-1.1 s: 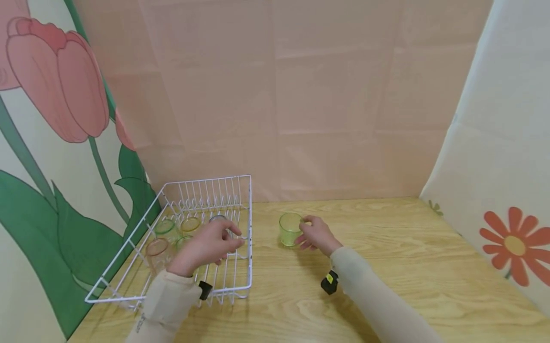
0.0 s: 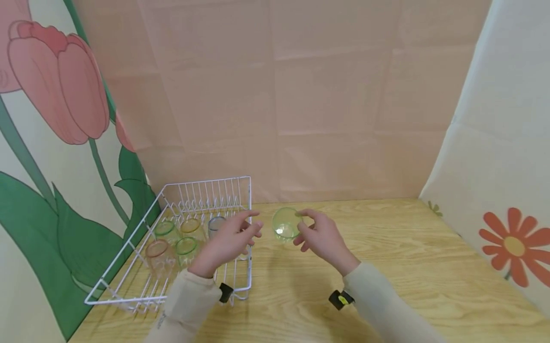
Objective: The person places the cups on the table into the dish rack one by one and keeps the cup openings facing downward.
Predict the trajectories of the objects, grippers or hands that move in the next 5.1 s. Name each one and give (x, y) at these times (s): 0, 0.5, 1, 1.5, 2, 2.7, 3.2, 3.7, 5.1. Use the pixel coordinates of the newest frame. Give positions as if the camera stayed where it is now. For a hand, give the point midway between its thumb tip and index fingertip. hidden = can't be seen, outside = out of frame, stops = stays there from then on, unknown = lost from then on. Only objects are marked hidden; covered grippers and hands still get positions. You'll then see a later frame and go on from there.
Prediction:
green transparent cup: (286, 224) (282, 230) (281, 231) (282, 237) (280, 236) (279, 233) (279, 231) (281, 234) (275, 238)
left hand: (276, 218) (286, 224) (284, 227) (286, 230) (286, 223) (284, 226) (285, 229) (288, 232) (289, 231)
right hand: (311, 218) (306, 224) (306, 219) (308, 219) (304, 220) (301, 223) (302, 222) (300, 228) (291, 239)

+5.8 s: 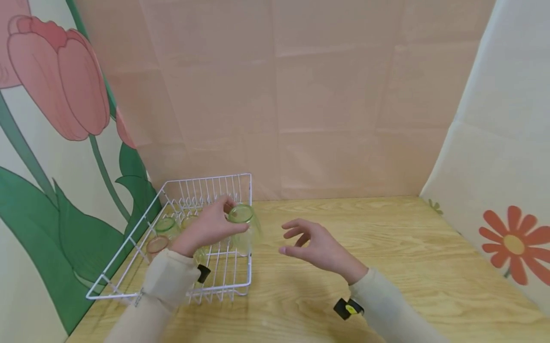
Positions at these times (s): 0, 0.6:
green transparent cup: (243, 225) (223, 233)
left hand: (256, 218) (239, 223)

